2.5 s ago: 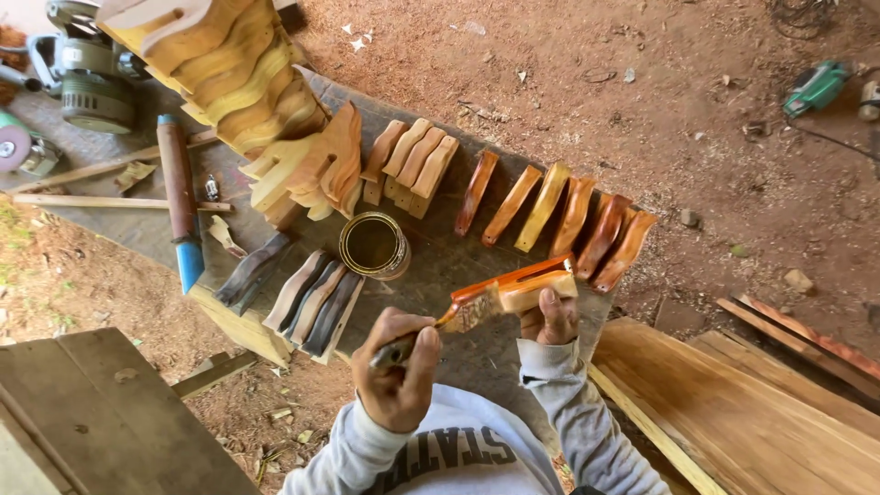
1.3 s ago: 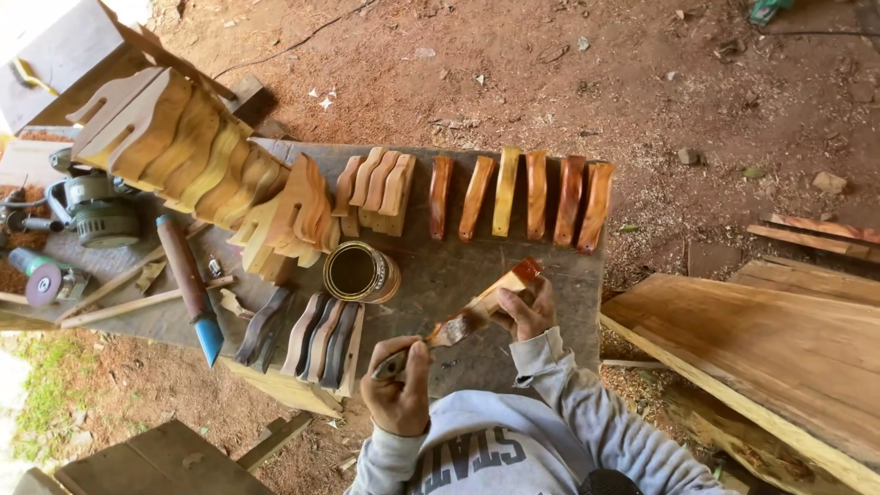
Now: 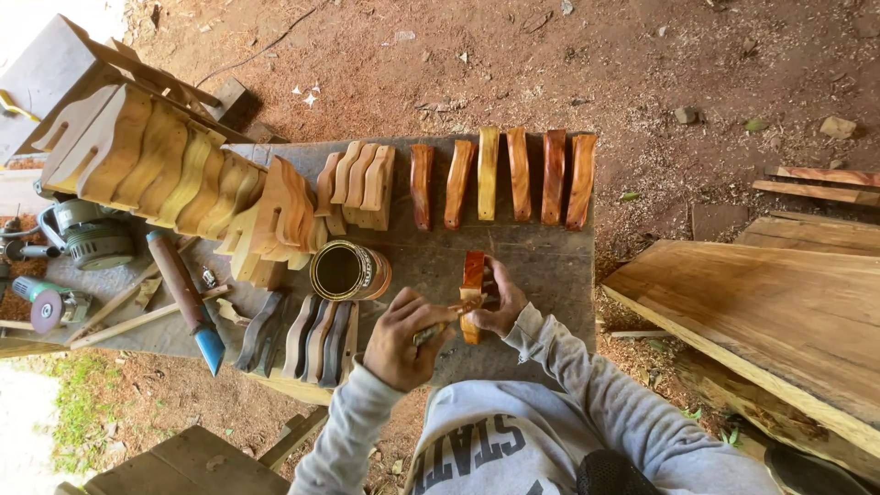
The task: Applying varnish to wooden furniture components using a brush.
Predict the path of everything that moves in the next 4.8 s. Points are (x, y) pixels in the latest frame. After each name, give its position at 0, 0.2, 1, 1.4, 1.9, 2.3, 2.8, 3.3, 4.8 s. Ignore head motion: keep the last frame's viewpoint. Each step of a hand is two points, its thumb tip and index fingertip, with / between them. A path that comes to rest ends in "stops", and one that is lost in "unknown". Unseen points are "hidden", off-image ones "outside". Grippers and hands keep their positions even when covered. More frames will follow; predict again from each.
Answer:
varnish paintbrush: (440, 319) (439, 309) (441, 306) (430, 302) (402, 298) (392, 298) (379, 294) (405, 287) (443, 312)
curved slotted wooden piece: (472, 294) (474, 288) (471, 279) (475, 275) (485, 280) (482, 284) (475, 293) (479, 291) (508, 280)
left hand: (448, 327)/(452, 320) (446, 327)/(450, 317) (449, 314)/(446, 310) (435, 311)/(435, 308) (403, 297)/(399, 301) (399, 289)/(393, 299) (375, 277)/(371, 288) (407, 290)/(406, 287) (447, 313)/(445, 310)
right hand: (465, 315)/(480, 253) (466, 307)/(480, 251) (467, 309)/(477, 258) (480, 301)/(483, 254) (484, 292)/(481, 258) (482, 290)/(476, 267) (475, 304)/(471, 271) (478, 321)/(486, 258) (492, 305)/(522, 250)

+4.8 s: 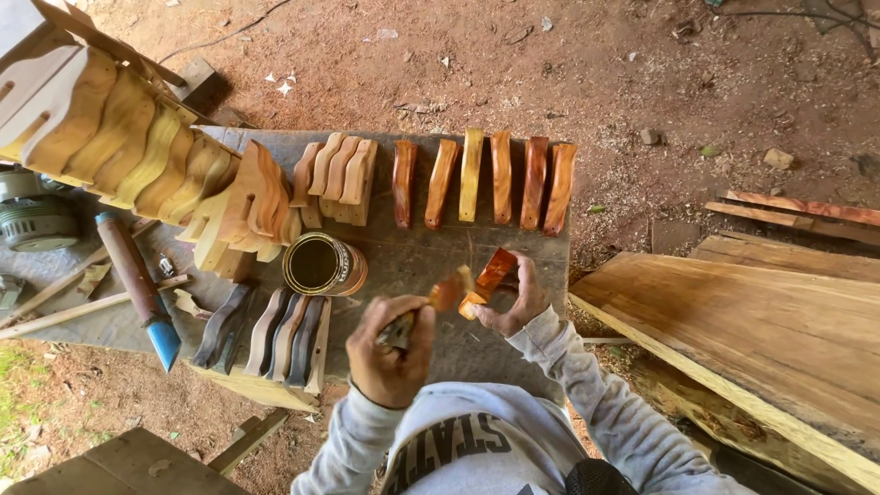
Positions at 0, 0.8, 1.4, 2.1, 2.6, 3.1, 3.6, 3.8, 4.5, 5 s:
varnish paintbrush: (426, 308) (440, 297) (408, 294) (462, 318) (462, 312) (423, 301) (428, 302) (458, 319) (400, 288) (388, 290)
curved slotted wooden piece: (488, 282) (482, 290) (495, 289) (524, 301) (524, 322) (506, 314) (496, 307) (493, 296) (499, 318) (504, 328)
left hand: (431, 309)/(428, 306) (460, 283)/(450, 294) (402, 297)/(397, 295) (467, 316)/(465, 313) (463, 312)/(461, 307) (430, 312)/(431, 308) (433, 313)/(434, 304) (456, 325)/(457, 320) (398, 285)/(400, 284) (391, 285)/(392, 283)
right hand: (471, 306)/(504, 253) (466, 312)/(491, 271) (479, 312)/(516, 258) (529, 305)/(547, 282) (543, 336)/(537, 322) (543, 310)/(522, 319) (540, 302)/(509, 314) (542, 298)/(510, 307) (526, 358)/(511, 317) (547, 378)/(517, 328)

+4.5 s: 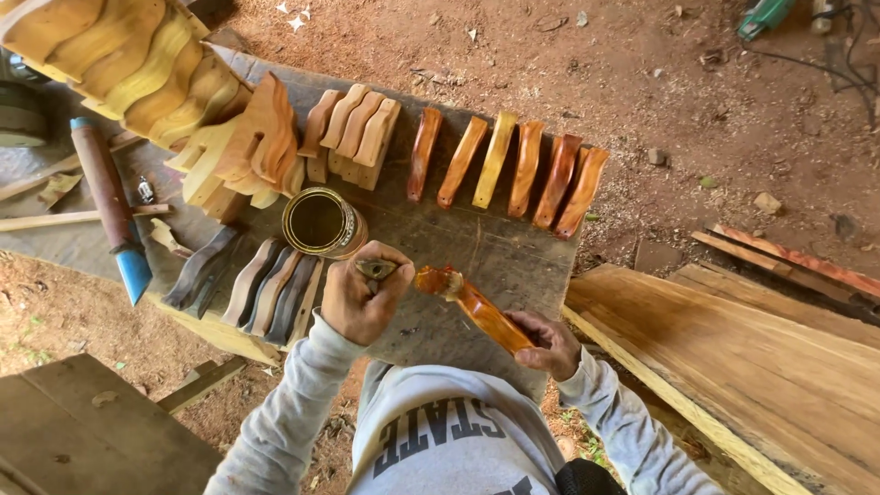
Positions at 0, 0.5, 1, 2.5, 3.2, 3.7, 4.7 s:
varnish paintbrush: (413, 276) (401, 276) (376, 267) (475, 327) (474, 326) (477, 323) (428, 306)
curved slotted wooden piece: (492, 319) (495, 331) (503, 334) (494, 258) (499, 264) (494, 273) (491, 272)
left hand: (411, 273)/(413, 272) (404, 271)/(406, 270) (378, 266)/(374, 267) (476, 363)/(483, 350) (477, 345)/(479, 336) (478, 357)/(488, 342) (429, 319)/(427, 309)
right hand: (514, 363)/(503, 319) (533, 387)/(510, 332) (550, 374)/(497, 321) (537, 289)/(502, 288) (533, 281)/(494, 284) (506, 286)/(491, 277) (468, 330)/(482, 298)

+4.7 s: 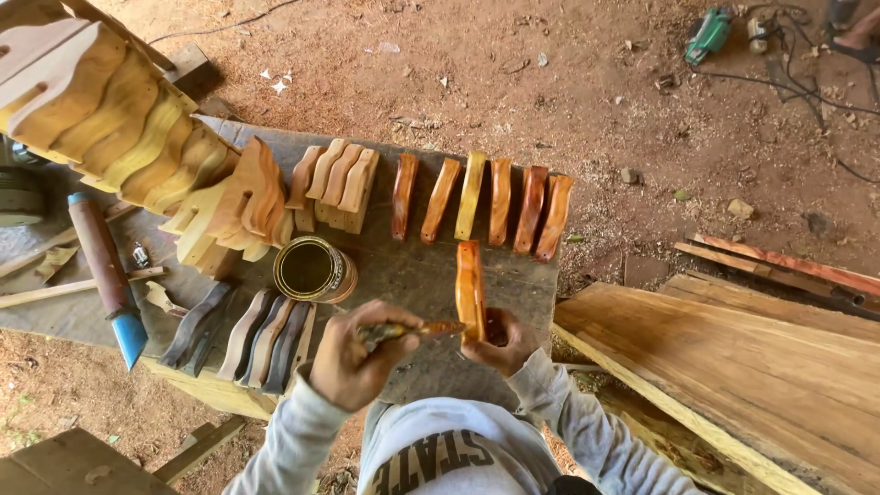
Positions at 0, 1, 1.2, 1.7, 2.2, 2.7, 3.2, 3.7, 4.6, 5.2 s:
varnish paintbrush: (415, 329) (400, 282) (432, 310) (379, 309) (375, 360) (263, 426) (208, 458) (286, 273) (262, 262) (259, 263)
curved slotted wooden piece: (470, 290) (450, 321) (453, 331) (511, 324) (529, 316) (531, 308) stops
curved slotted wooden piece: (357, 184) (357, 184) (357, 184) (357, 184) (357, 184) (357, 184) (366, 195) (422, 320) (425, 351) (414, 324)
left hand: (417, 342)/(414, 333) (417, 286)/(419, 285) (431, 301)/(432, 302) (378, 304)/(380, 304) (373, 358)/(371, 357) (263, 425)/(264, 417) (202, 465)/(201, 455) (301, 277)/(293, 269) (265, 258)/(255, 256) (267, 259)/(258, 255)
right hand: (459, 351)/(470, 320) (467, 375)/(483, 319) (467, 376)/(480, 319) (499, 357)/(504, 343) (530, 358)/(544, 334) (361, 266)/(379, 251) (354, 208)/(355, 219) (430, 343)/(437, 339) (419, 395)/(457, 341) (434, 360)/(433, 331)

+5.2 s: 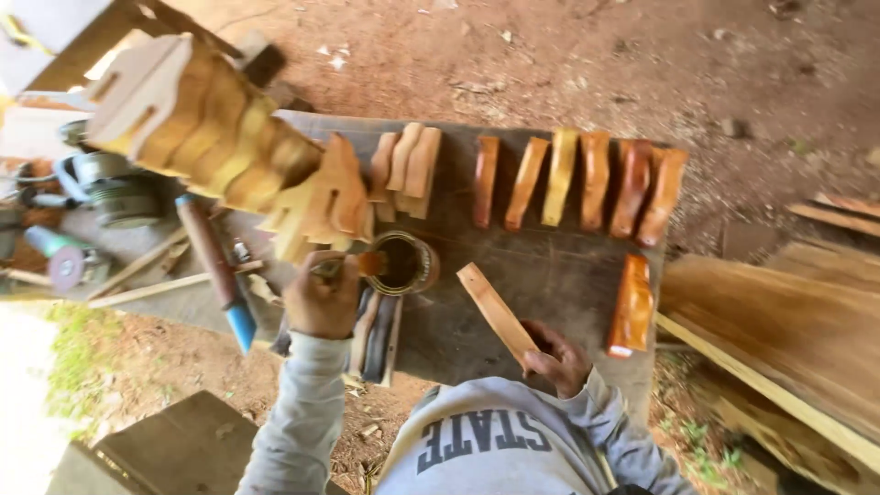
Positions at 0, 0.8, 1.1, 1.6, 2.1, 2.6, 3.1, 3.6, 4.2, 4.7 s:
varnish paintbrush: (349, 265) (344, 269) (339, 288) (391, 295) (397, 281) (430, 314) (360, 279) (382, 286) (472, 346) (457, 331)
curved slotted wooden piece: (498, 315) (474, 296) (484, 284) (499, 281) (512, 294) (520, 295) (533, 324) (542, 321) (519, 285) (512, 272)
left hand: (357, 261)/(348, 257) (350, 259)/(342, 261) (328, 285)/(332, 280) (405, 289)/(403, 285) (399, 279)/(400, 276) (419, 312)/(419, 313) (356, 275)/(353, 274) (366, 278)/(364, 275) (468, 348)/(466, 347) (460, 335)/(454, 328)
right hand: (523, 354)/(519, 323) (494, 315)/(493, 301) (519, 279)/(493, 297) (511, 314)/(512, 292) (537, 334)/(531, 300) (553, 339)/(536, 300) (583, 367)/(539, 314) (593, 361)/(540, 321) (571, 321)/(523, 312) (564, 303)/(523, 306)

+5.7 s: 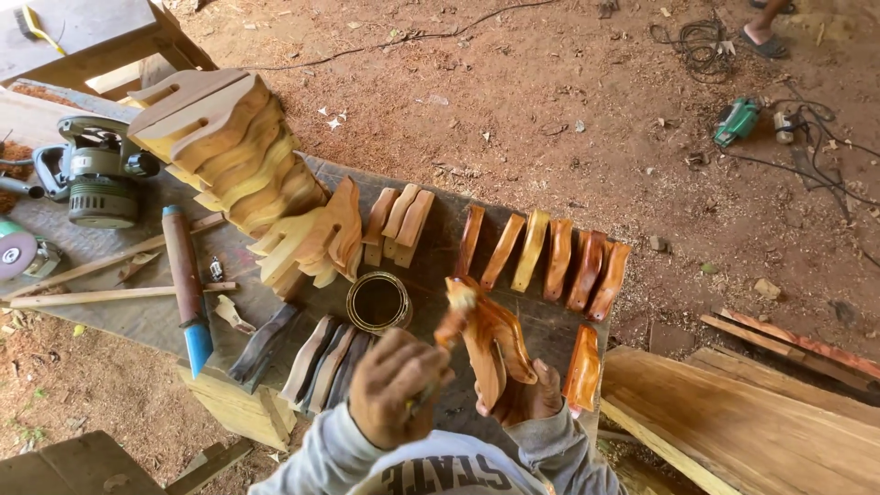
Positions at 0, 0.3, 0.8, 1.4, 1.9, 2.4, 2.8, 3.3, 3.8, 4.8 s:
varnish paintbrush: (440, 346) (424, 332) (443, 379) (456, 404) (456, 409) (463, 380) (428, 350) (395, 317) (417, 364) (435, 350)
curved slotted wooden piece: (491, 340) (487, 343) (491, 317) (494, 314) (485, 324) (471, 328) (467, 332) (466, 337) (465, 337) (469, 345)
left hand: (440, 366)/(442, 362) (425, 355)/(425, 347) (443, 392)/(444, 389) (452, 413)/(456, 411) (456, 419)/(453, 425) (454, 392)/(464, 405) (435, 360)/(432, 350) (399, 328)/(401, 321) (414, 372)/(413, 370) (426, 343)/(426, 344)
right hand: (539, 362)/(494, 346) (536, 362)/(486, 350) (532, 351)/(494, 339) (538, 343)/(491, 337) (532, 354)/(486, 342) (519, 355)/(483, 352) (514, 355)/(475, 356) (514, 346)/(476, 349) (513, 352)/(474, 344) (478, 392)/(506, 339)

